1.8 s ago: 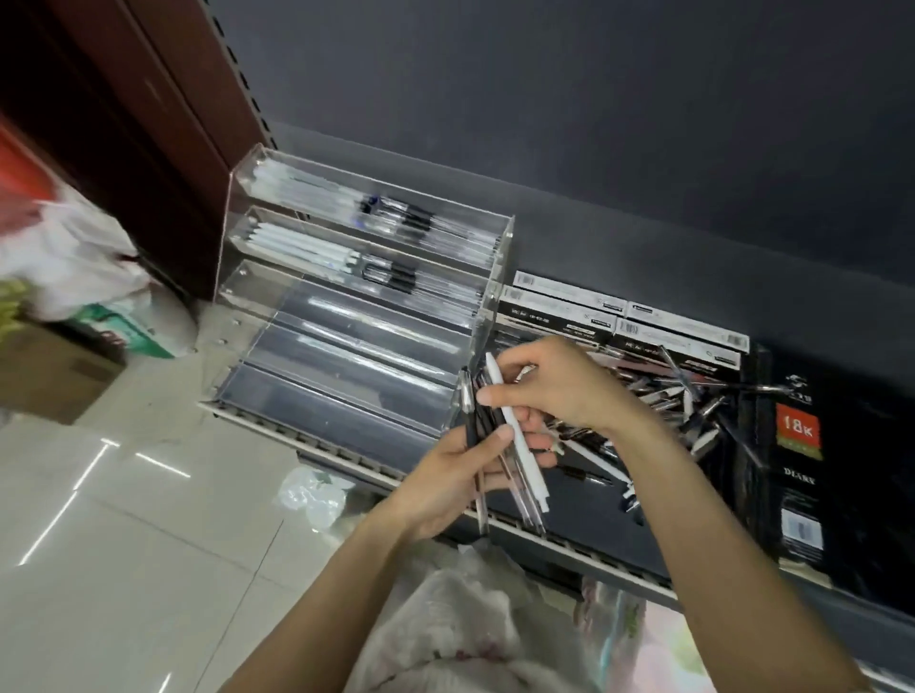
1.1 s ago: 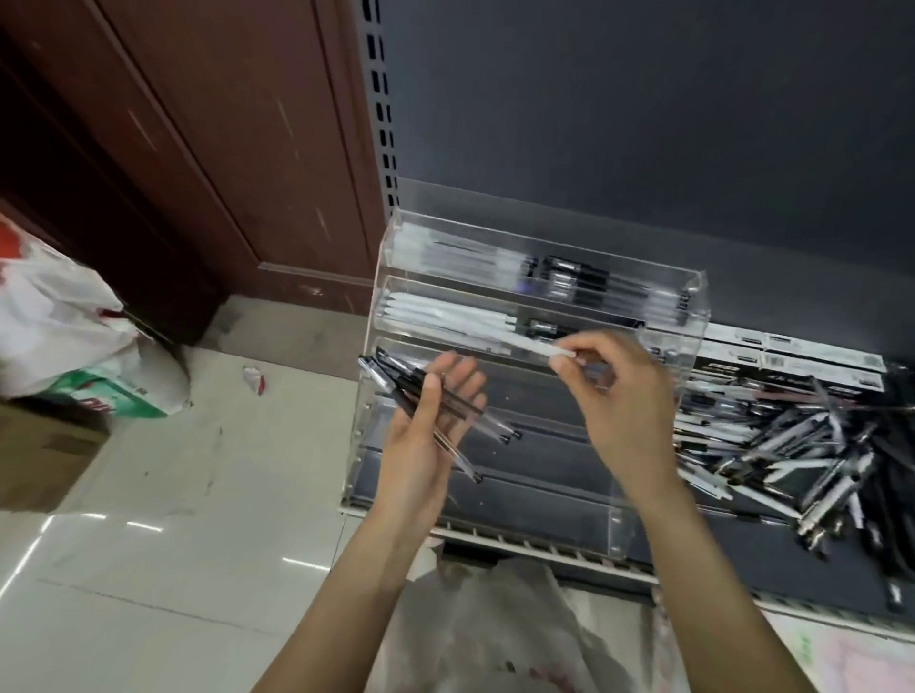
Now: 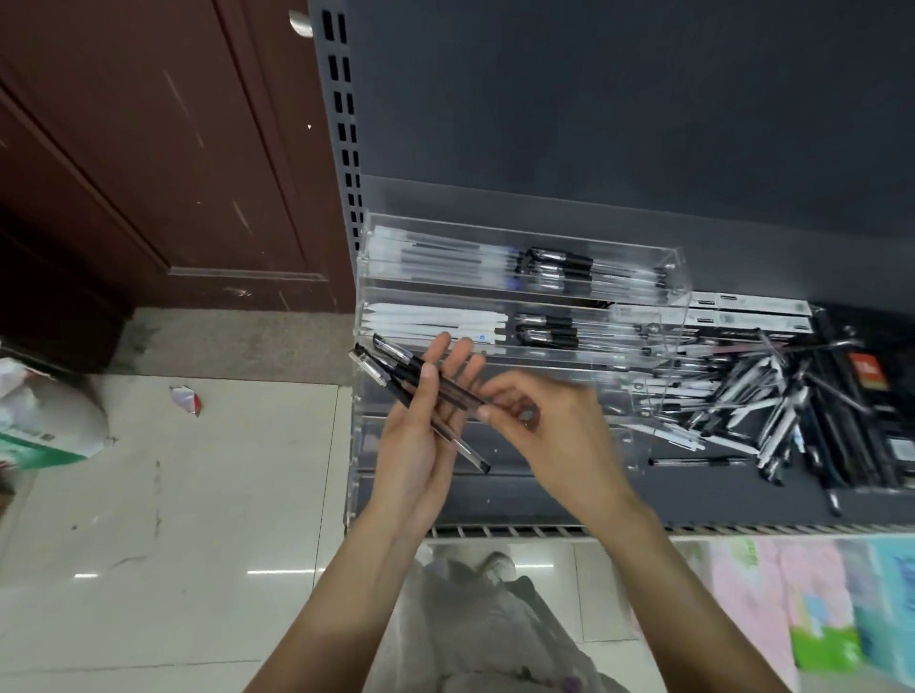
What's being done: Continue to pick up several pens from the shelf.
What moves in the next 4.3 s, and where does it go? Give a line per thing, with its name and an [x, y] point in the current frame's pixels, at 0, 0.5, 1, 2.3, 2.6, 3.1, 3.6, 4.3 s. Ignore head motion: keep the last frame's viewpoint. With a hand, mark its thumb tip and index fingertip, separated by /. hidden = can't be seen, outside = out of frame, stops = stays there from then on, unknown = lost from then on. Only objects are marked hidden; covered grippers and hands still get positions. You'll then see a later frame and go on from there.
bunch of pens: [422, 400] [456, 409] [487, 414] [520, 413] [536, 395] [587, 337] [585, 336] hidden
black-capped clear pen: [432, 373] [578, 327] [569, 322] hidden hidden hidden hidden hidden
black-capped clear pen: hidden [466, 397] [498, 403] [578, 325] hidden hidden hidden hidden
left hand: [429, 365]/[453, 338] [455, 369]/[489, 353] [497, 381]/[525, 379] [546, 389]/[546, 400] [575, 370]/[572, 384] [523, 328]/[525, 291] [531, 337]/[539, 312] [718, 433]/[729, 425]
right hand: [474, 412]/[476, 395] [636, 336]/[632, 329] [624, 338]/[621, 342] [633, 340]/[624, 333] [616, 405]/[611, 383] [665, 352]/[665, 353] [668, 386]/[652, 374] [783, 512]/[767, 490]

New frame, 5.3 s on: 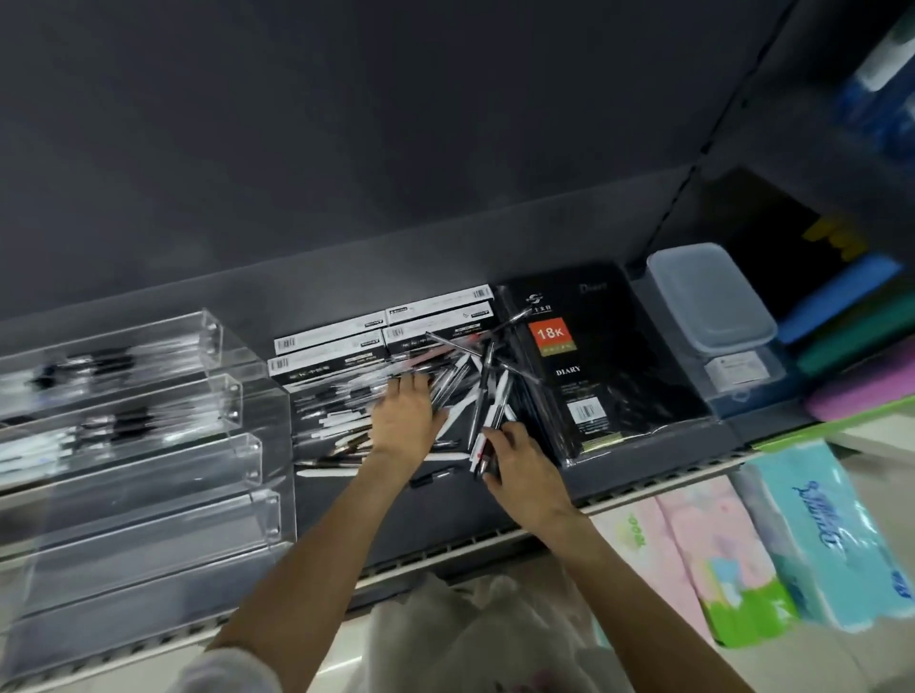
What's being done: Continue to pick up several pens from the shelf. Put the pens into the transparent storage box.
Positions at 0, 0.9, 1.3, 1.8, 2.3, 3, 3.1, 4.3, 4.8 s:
bunch of pens: hidden [373, 326] [390, 349] [392, 415] [473, 444] [405, 430] [388, 443] outside [10, 516]
white pen: hidden [372, 291] [383, 303] [344, 369] [468, 399] [384, 433] [370, 447] outside outside
black-capped clear pen: hidden hidden hidden hidden hidden hidden hidden [115, 415] [135, 404]
left hand: [448, 402]/[421, 375] [374, 299]/[391, 291] [383, 303]/[402, 287] [350, 365]/[358, 347] [461, 420]/[471, 434] [402, 422]/[418, 402] [384, 436]/[398, 415] outside [20, 513]/[31, 501]
right hand: [487, 467]/[484, 423] [488, 427]/[487, 384] [459, 398]/[459, 378] [449, 446]/[451, 437] [494, 401]/[487, 393] [462, 462]/[470, 454] [436, 475]/[443, 475] [164, 405]/[179, 397] [198, 380]/[188, 384]

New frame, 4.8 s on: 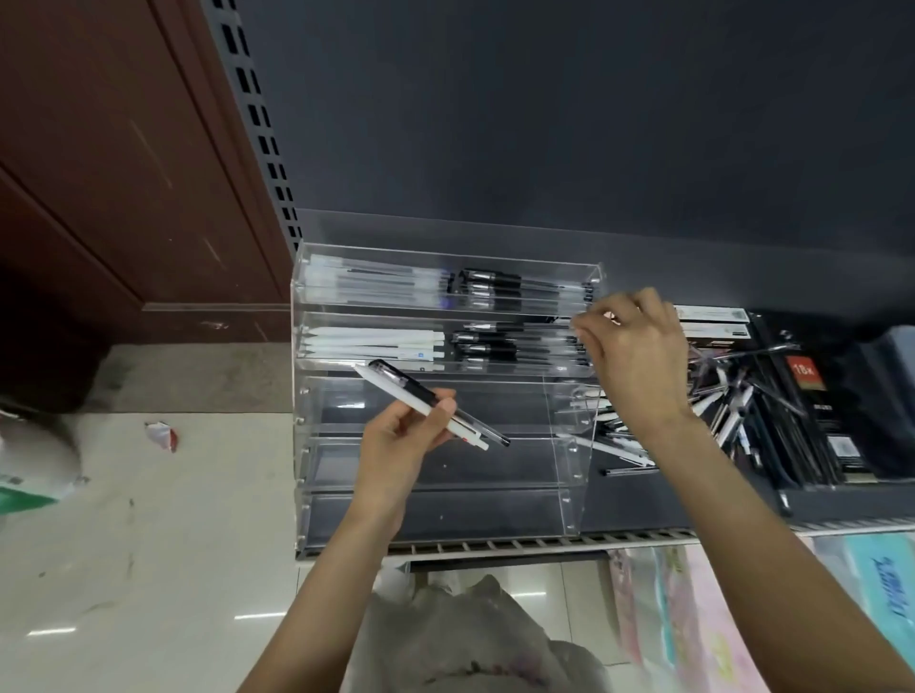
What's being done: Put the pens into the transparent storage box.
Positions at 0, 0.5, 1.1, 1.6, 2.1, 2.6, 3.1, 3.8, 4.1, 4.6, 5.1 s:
bunch of pens: [436, 402] [433, 397] [424, 399] [350, 397] [304, 399] [343, 403] [384, 407] [493, 420] stops
white pen: [420, 407] [420, 400] [409, 404] [335, 416] [377, 340] [360, 343] hidden hidden hidden hidden hidden
black-capped clear pen: [522, 330] [475, 335] hidden hidden hidden hidden hidden hidden hidden hidden hidden
left hand: [449, 402]/[454, 394] [450, 395]/[454, 386] [438, 398]/[442, 388] [372, 392]/[382, 390] [301, 394]/[313, 396] [342, 397]/[353, 391] [395, 409]/[396, 397] [451, 424]/[461, 416] [480, 428]/[477, 416] [608, 441]/[614, 423] [633, 400]/[623, 350]
right hand: [594, 326]/[589, 328] [521, 350]/[491, 326] [492, 362]/[482, 346] [414, 418]/[403, 395] [450, 349]/[437, 336] [416, 366]/[403, 354] [433, 428]/[426, 416] [566, 408]/[530, 395] [577, 442]/[536, 401] [689, 455]/[663, 429] [684, 472]/[690, 407]

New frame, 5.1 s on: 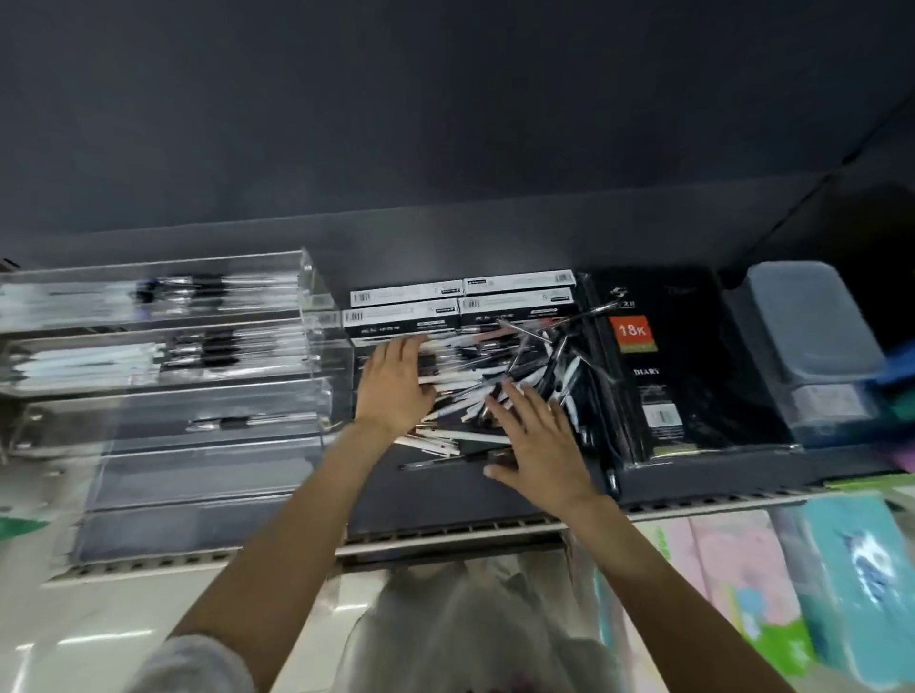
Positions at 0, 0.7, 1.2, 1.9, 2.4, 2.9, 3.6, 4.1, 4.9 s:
bunch of black-capped pens: hidden hidden hidden [504, 357] [537, 389] [550, 405] [553, 427] [503, 383] [483, 365]
white pen: hidden hidden hidden [493, 410] [517, 470] [526, 494] [525, 505] [531, 463] [528, 427]
left hand: [431, 388]/[420, 334] [472, 377]/[464, 353] [467, 344]/[460, 333] [520, 301]/[532, 324] [549, 341]/[573, 344] [565, 380]/[581, 371] [574, 405]/[591, 406] [500, 361]/[512, 351] [489, 352]/[496, 348]
right hand: [481, 461]/[487, 388] [505, 443]/[503, 391] [513, 424]/[510, 384] [565, 275]/[574, 250] [556, 280]/[569, 289] [540, 347]/[534, 337] [560, 273]/[563, 287] [558, 376]/[569, 380] [510, 418]/[532, 381]

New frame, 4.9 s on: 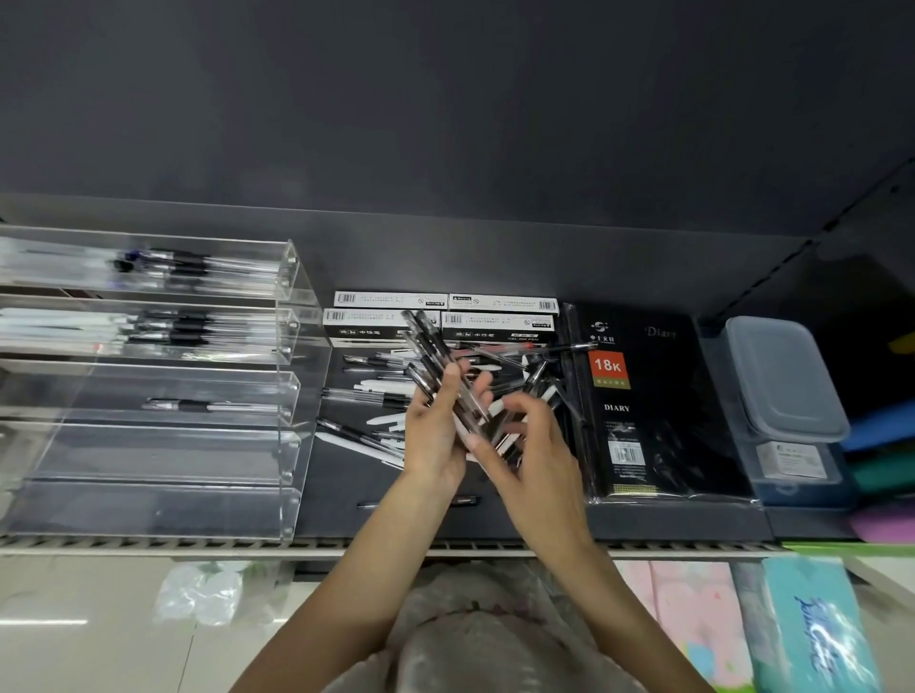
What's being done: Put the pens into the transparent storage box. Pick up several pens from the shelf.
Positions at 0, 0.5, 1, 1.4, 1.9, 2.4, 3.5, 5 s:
bunch of black-capped pens: [450, 379] [418, 370] [446, 383] [489, 415] [502, 436] [466, 404] [350, 424] outside
white pen: [487, 447] [488, 424] [551, 390] [556, 361] [502, 336] [515, 363] [394, 405] [59, 370]
left hand: [459, 367]/[468, 363] [430, 356]/[438, 337] [453, 366]/[469, 355] [502, 404]/[516, 402] [523, 428]/[540, 429] [487, 392]/[506, 379] [397, 420]/[412, 395] outside
right hand: [468, 435]/[496, 400] [509, 450]/[489, 425] [558, 415]/[544, 399] [568, 378]/[557, 344] [521, 353]/[509, 325] [518, 399]/[507, 390] [423, 430]/[429, 422] [60, 364]/[57, 358]

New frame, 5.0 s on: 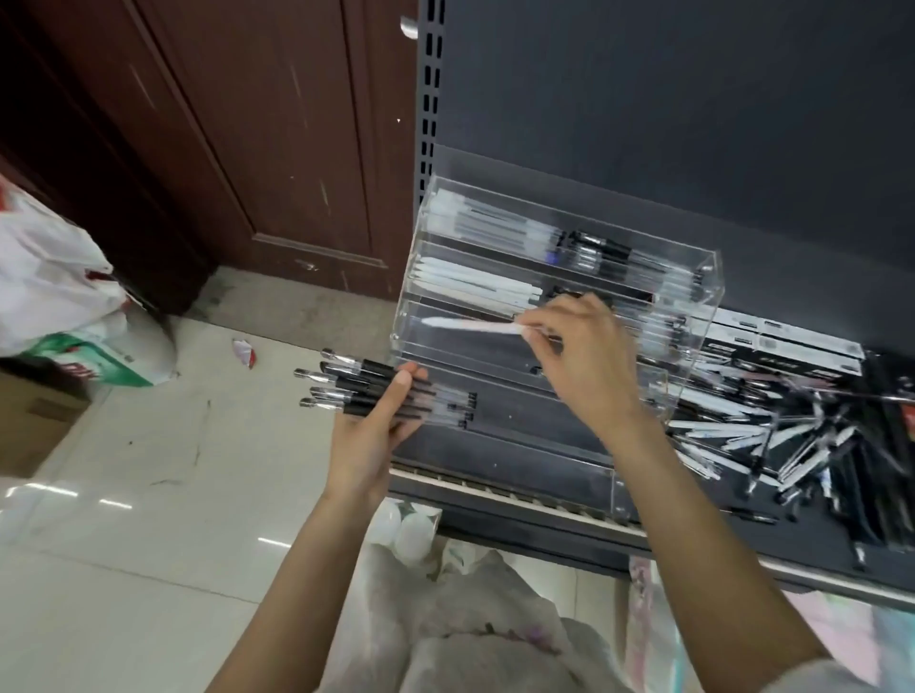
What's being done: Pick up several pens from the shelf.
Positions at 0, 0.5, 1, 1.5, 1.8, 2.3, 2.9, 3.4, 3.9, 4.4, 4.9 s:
bunch of black-capped pens: [386, 391] [379, 405] [472, 415] [483, 401] [492, 399] [494, 403] [492, 406] [509, 420] [491, 425] [495, 422] [525, 430]
white pen: [479, 326] [450, 359] [454, 349] stops
black-capped clear pen: hidden hidden [547, 362] [588, 379] [606, 378] [606, 378] hidden hidden hidden hidden hidden
black-capped clear pen: hidden hidden hidden hidden hidden [600, 351] [586, 373] hidden hidden hidden hidden
left hand: [404, 373]/[419, 366] [399, 381]/[412, 373] [500, 397]/[504, 383] [511, 385]/[515, 379] [520, 384]/[526, 375] [525, 383]/[532, 374] [523, 390]/[532, 381] [547, 397]/[553, 388] [517, 401]/[522, 395] [524, 397]/[527, 394] [554, 397]/[553, 406]
right hand: [528, 328]/[518, 321] [472, 364]/[467, 347] [574, 396]/[568, 380] [627, 375]/[604, 373] [593, 381]/[583, 370] [643, 371]/[642, 365] [637, 384]/[619, 379] [625, 390]/[620, 378] [680, 399]/[660, 403] [671, 415]/[651, 407] [647, 404]/[646, 393]

